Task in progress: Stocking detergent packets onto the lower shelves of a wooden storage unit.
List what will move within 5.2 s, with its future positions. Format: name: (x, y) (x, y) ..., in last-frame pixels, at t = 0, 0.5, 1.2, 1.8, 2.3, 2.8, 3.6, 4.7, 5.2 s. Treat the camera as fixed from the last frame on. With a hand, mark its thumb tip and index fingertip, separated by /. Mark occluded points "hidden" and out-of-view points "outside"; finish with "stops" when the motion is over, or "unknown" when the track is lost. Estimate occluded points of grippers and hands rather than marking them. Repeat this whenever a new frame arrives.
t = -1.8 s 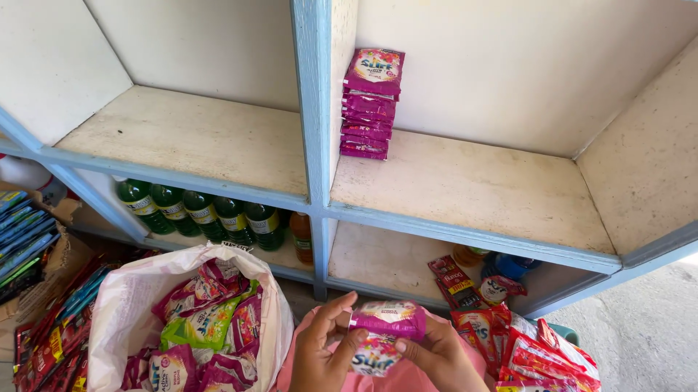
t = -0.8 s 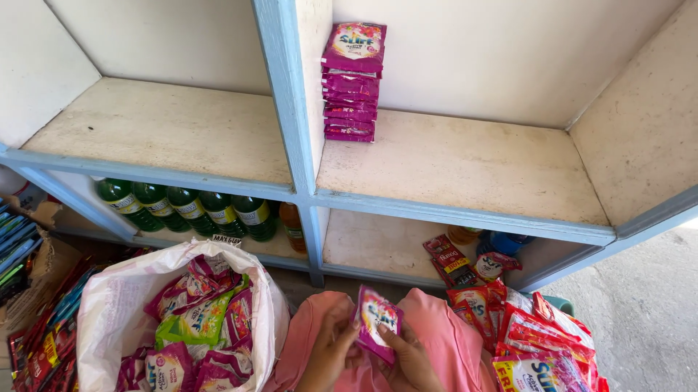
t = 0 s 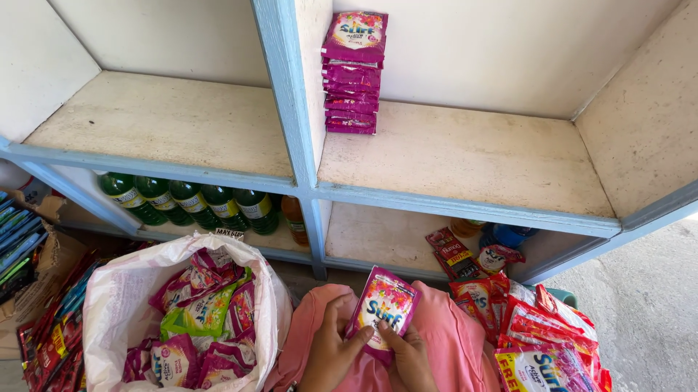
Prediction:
magenta Surf detergent packet: (384, 313) (367, 350) (380, 322) (380, 321) (386, 323) (393, 335) (387, 316) (367, 35) (355, 18)
left hand: (369, 330)/(349, 299) (369, 336)/(369, 316) (362, 312)/(354, 297) (345, 296)/(347, 296) (349, 299)/(343, 289) (374, 336)/(380, 307) (372, 336)/(374, 308) (381, 75)/(354, 50) (353, 44)/(338, 36)
right hand: (386, 324)/(384, 314) (418, 323)/(371, 322) (409, 317)/(393, 315) (411, 326)/(399, 320) (415, 326)/(403, 316) (437, 326)/(394, 312) (421, 300)/(414, 279) (385, 39)/(382, 3) (367, 22)/outside

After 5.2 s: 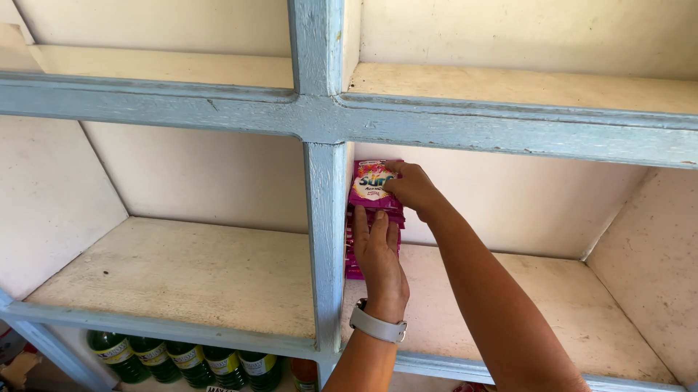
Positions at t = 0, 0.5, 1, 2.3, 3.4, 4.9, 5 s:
left hand: (380, 215)/(362, 201) (380, 220)/(366, 204) outside/(450, 348) outside outside outside outside
right hand: (385, 186)/(384, 165) (361, 186)/(360, 174) (492, 258)/(444, 233) outside outside outside outside

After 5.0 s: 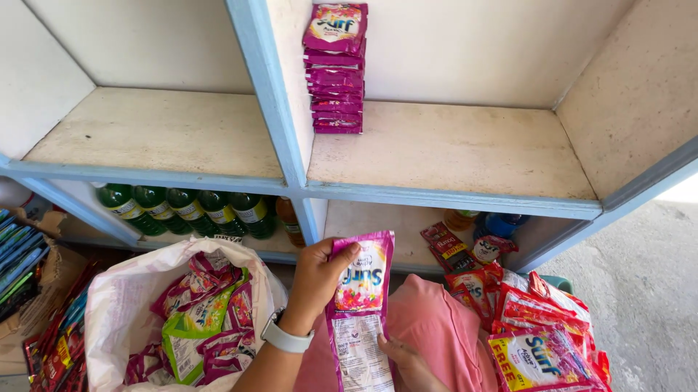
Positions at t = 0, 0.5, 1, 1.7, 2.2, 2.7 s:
magenta Surf detergent packet: (360, 307) (398, 335) (380, 333) (370, 337) (375, 333) (384, 154)
left hand: (355, 248)/(361, 251) outside/(398, 386) (381, 335)/(375, 300) (369, 345)/(366, 309) (372, 359)/(365, 308) (368, 177)/(356, 125)
right hand: (381, 337)/(358, 335) (421, 329)/(398, 327) (392, 355)/(401, 290) (394, 331)/(382, 325) (387, 350)/(380, 313) (404, 172)/(399, 125)

